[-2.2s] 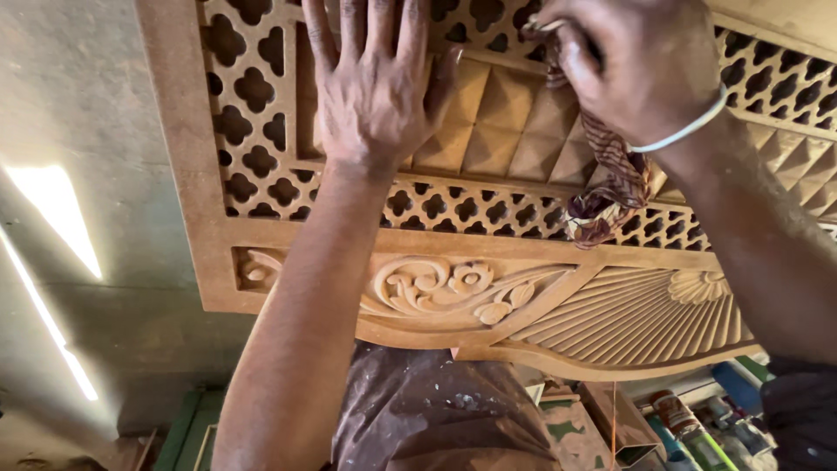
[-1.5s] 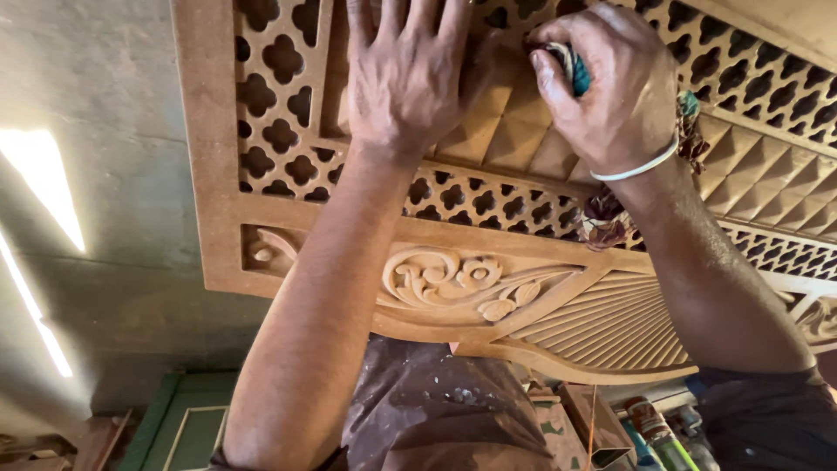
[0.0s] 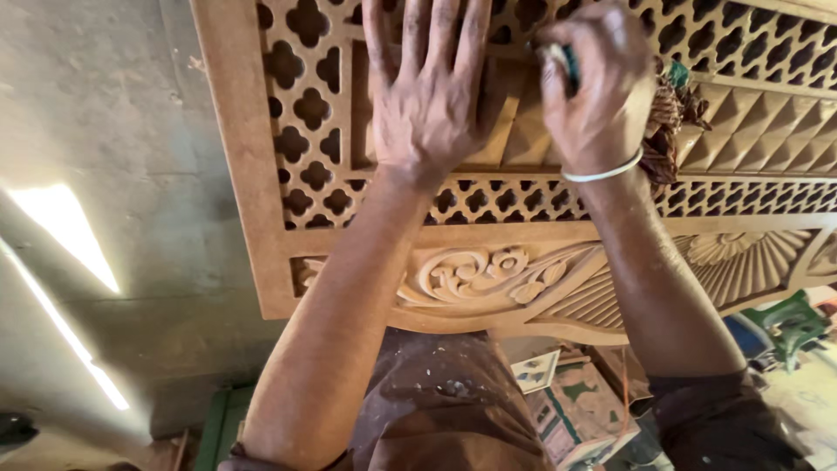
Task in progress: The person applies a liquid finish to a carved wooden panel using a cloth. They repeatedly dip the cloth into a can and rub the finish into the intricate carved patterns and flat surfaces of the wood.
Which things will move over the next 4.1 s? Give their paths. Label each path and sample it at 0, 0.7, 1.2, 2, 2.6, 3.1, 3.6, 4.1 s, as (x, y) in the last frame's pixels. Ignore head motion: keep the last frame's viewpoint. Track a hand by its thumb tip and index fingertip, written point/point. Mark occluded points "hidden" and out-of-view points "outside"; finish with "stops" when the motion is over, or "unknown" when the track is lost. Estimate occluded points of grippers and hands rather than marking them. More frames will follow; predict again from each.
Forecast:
patterned maroon cloth rag: (667, 124) (655, 136) (642, 135) (633, 130) (632, 137) (617, 136) stops
left hand: (507, 79)/outside (471, 96)/outside (409, 55)/outside (420, 59)/outside (398, 71)/outside (439, 106)/outside (438, 85)/outside (430, 85)/outside
right hand: (562, 29)/(560, 36) (556, 37)/(566, 23) (502, 45)/(514, 40) (520, 28)/(521, 30) (519, 20)/(524, 17) (457, 59)/(474, 41) (488, 35)/(476, 20) (475, 31)/(471, 19)

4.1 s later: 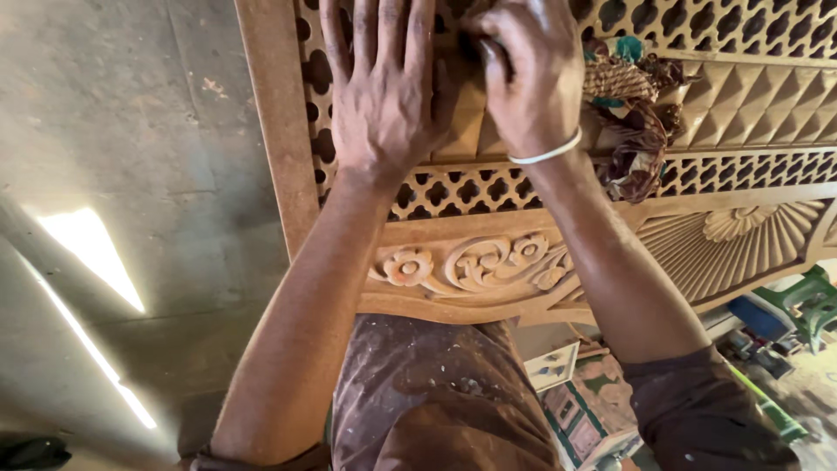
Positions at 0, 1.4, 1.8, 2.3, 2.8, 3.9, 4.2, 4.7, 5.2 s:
patterned maroon cloth rag: (633, 111) (567, 81) (609, 108) (663, 152) (711, 98) (673, 141) (658, 170) (642, 169) (649, 171)
left hand: (455, 80)/outside (466, 69)/outside (474, 73)/outside (543, 59)/outside (542, 61)/outside (535, 62)/outside (486, 65)/outside (540, 58)/outside (538, 65)/outside
right hand: (496, 26)/(493, 15) (547, 2)/outside (623, 52)/(639, 21) (693, 42)/(689, 25) (601, 32)/(608, 26) (687, 16)/outside (643, 48)/(658, 33) (644, 49)/(651, 39) (641, 41)/(648, 33)

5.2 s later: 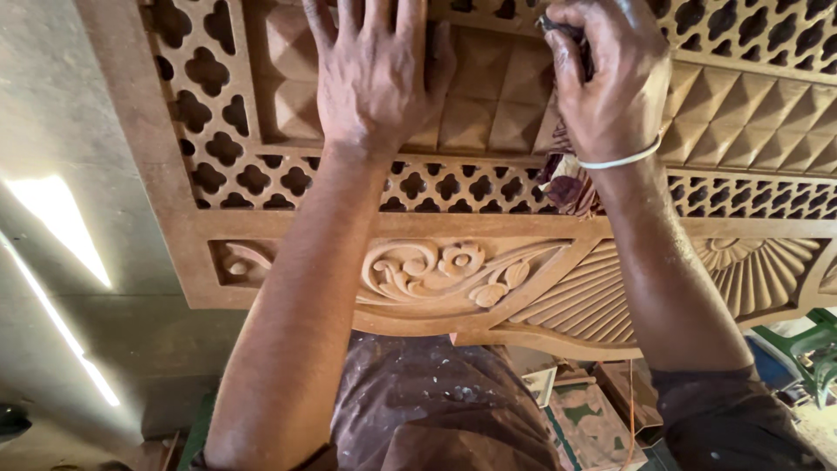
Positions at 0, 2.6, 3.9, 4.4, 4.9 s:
left hand: (446, 42)/outside (445, 23)/outside (418, 29)/outside (437, 25)/outside (451, 20)/outside

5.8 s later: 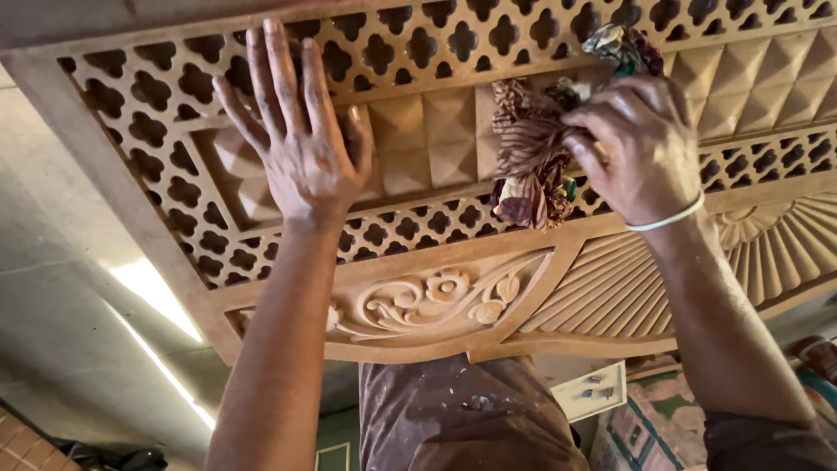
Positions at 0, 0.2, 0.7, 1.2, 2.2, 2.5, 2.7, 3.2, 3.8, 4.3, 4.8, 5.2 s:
patterned maroon cloth rag: (539, 141) (578, 132) (576, 145) (594, 121) (593, 127) (593, 121) (583, 129) (576, 135) (590, 118) (577, 132) (575, 134) (608, 87)
left hand: (346, 93)/(300, 33) (347, 94)/(298, 34) (344, 92)/(302, 31) (348, 92)/(313, 28) (350, 102)/(310, 32) (350, 103)/(308, 30) (349, 103)/(306, 32) (356, 107)/(306, 35) (357, 104)/(308, 34) (356, 106)/(305, 35) (350, 106)/(298, 35) (338, 103)/(280, 39)
right hand: (570, 131)/(583, 114) (651, 140)/(665, 140) (633, 121)/(643, 123) (619, 37)/(649, 6) (624, 33)/outside (645, 21)/outside (622, 35)/outside (616, 5)/outside (629, 3)/outside outside (580, 13)/outside (476, 69)/(470, 47)

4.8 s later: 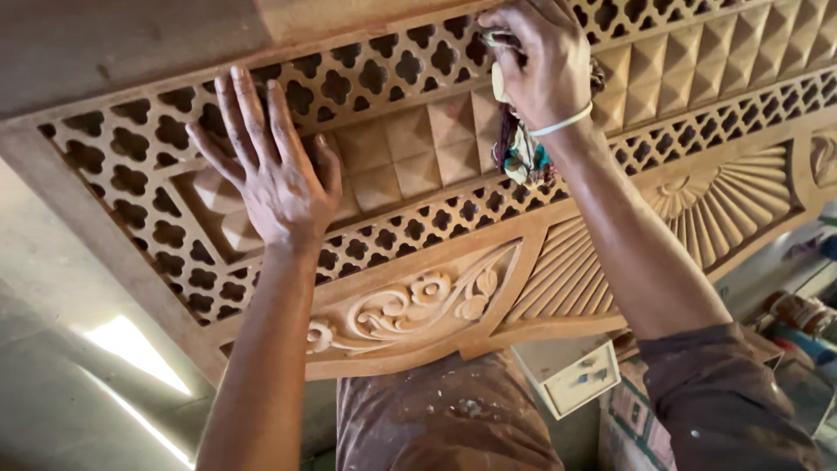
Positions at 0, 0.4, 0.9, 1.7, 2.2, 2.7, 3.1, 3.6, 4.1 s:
patterned maroon cloth rag: (518, 133) (536, 91) (519, 93) (406, 114) (340, 118) (225, 106) (289, 110) (417, 160) (634, 127)
left hand: (316, 135)/(261, 79) (304, 134)/(246, 84) (300, 128)/(233, 84) (306, 160)/(290, 168) (322, 176)/(300, 152) (317, 183)/(309, 164) (322, 170)/(312, 144) (292, 157)/(284, 152) outside
right hand: (503, 32)/(498, 13) (423, 89)/(415, 71) (415, 66)/(409, 60) (289, 92)/(264, 72) (225, 99)/(198, 76) (191, 87)/(174, 77) (176, 105)/(157, 96) (421, 179)/(429, 135) (687, 131)/(725, 83)

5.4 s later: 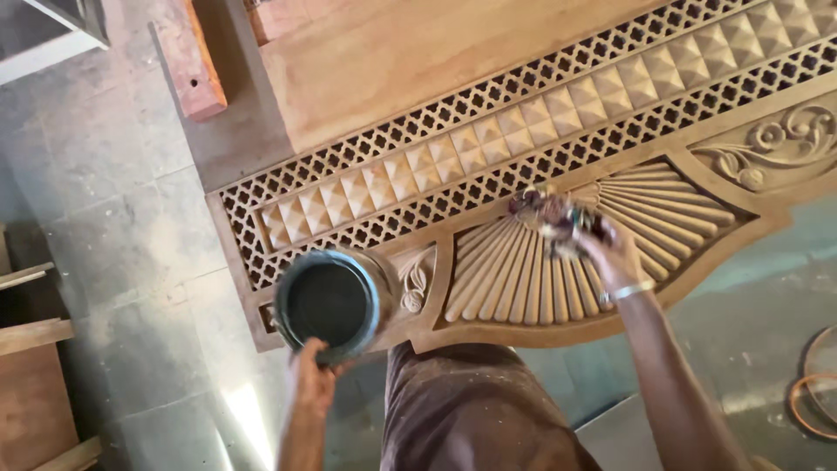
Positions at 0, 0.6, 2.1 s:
patterned maroon cloth rag: (560, 220) outside outside
dark open can of finish: (333, 304) (460, 413) outside
left hand: (321, 340)/(324, 335) (444, 445)/(430, 413) outside
right hand: (574, 231)/(578, 211) outside outside

